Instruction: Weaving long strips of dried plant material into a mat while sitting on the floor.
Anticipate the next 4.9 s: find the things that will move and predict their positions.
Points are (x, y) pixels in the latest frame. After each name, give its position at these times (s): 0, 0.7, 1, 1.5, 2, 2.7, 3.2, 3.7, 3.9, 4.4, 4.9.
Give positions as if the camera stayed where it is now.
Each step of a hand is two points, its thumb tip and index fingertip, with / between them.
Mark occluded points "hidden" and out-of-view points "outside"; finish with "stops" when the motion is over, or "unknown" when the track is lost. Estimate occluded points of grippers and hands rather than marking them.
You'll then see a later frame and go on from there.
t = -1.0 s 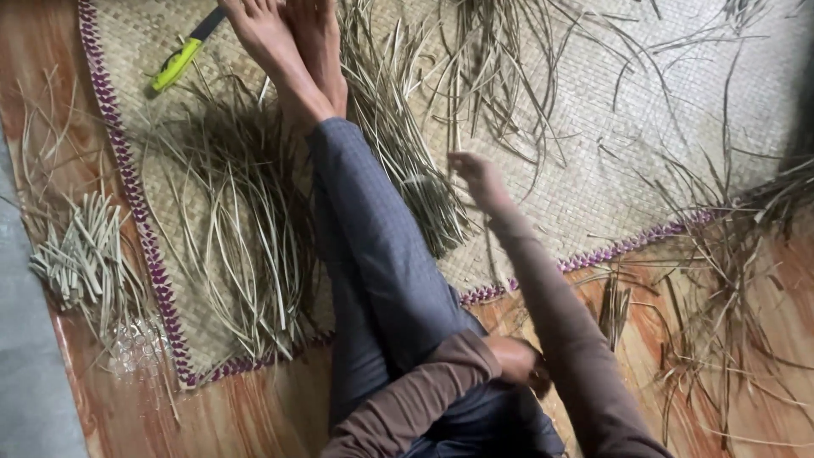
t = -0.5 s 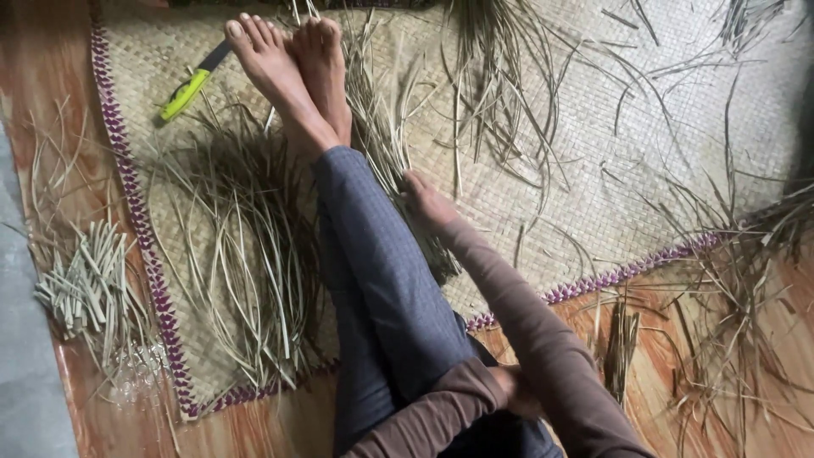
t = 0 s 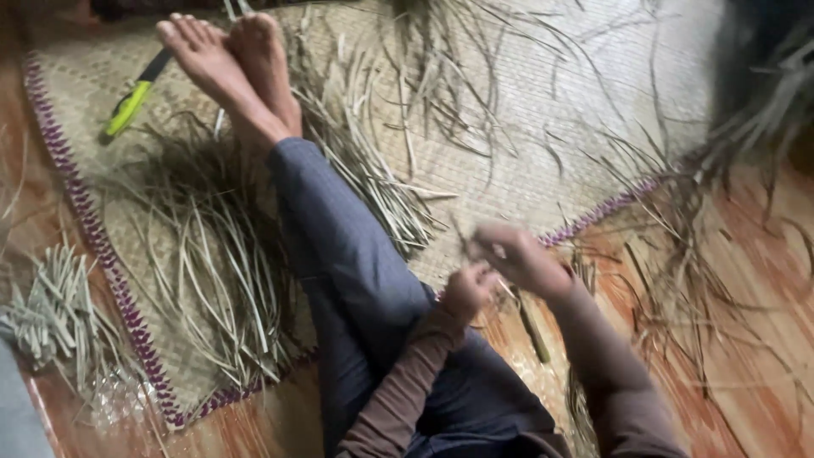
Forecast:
long pale dried plant strip: (460, 235) (519, 267) (540, 261) (556, 262) (489, 263) (453, 260) (485, 265) (482, 262) (468, 262) (491, 268) (516, 261)
left hand: (449, 255)/(451, 240) (479, 244)/(473, 251) (489, 250)/(486, 256) (497, 279)/(490, 279) (449, 258)/(431, 229) (325, 245)/(311, 233) (382, 256)/(378, 234) (382, 255)/(379, 240) (363, 258)/(352, 241) (383, 262)/(374, 249) (455, 268)/(454, 267)
right hand: (472, 256)/(461, 246) (522, 257)/(493, 251) (505, 261)/(484, 250) (509, 266)/(486, 258) (522, 263)/(508, 256) (539, 264)/(528, 255) (585, 267)/(577, 259) (582, 259)/(573, 254) (576, 260)/(566, 253) (596, 261)/(585, 253) (499, 261)/(482, 259)

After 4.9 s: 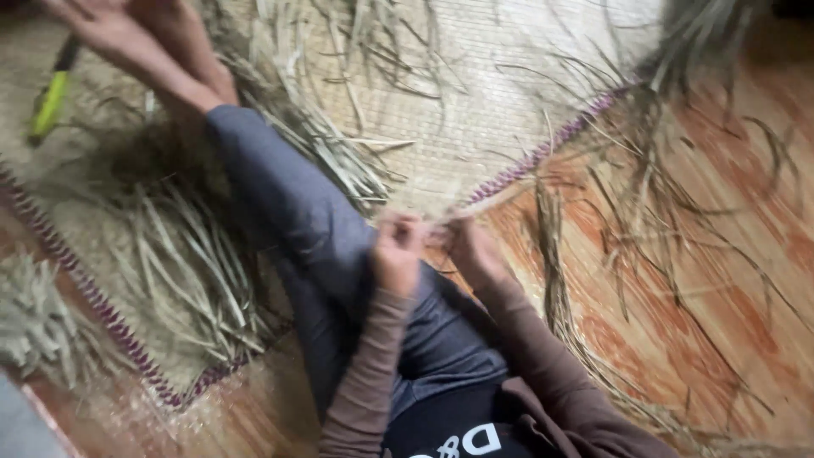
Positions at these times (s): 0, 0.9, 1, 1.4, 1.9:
thin dried plant strip: hidden hidden (307, 81) (393, 54) (448, 81)
left hand: (414, 222)/(412, 222) (401, 232)/(398, 228) (405, 230)/(402, 225) (415, 225)/(411, 220) (416, 160)/(418, 148)
right hand: (460, 210)/(443, 209) (300, 113)/(298, 107) (311, 115)/(313, 108) (385, 83)/(387, 80) (453, 110)/(461, 119)

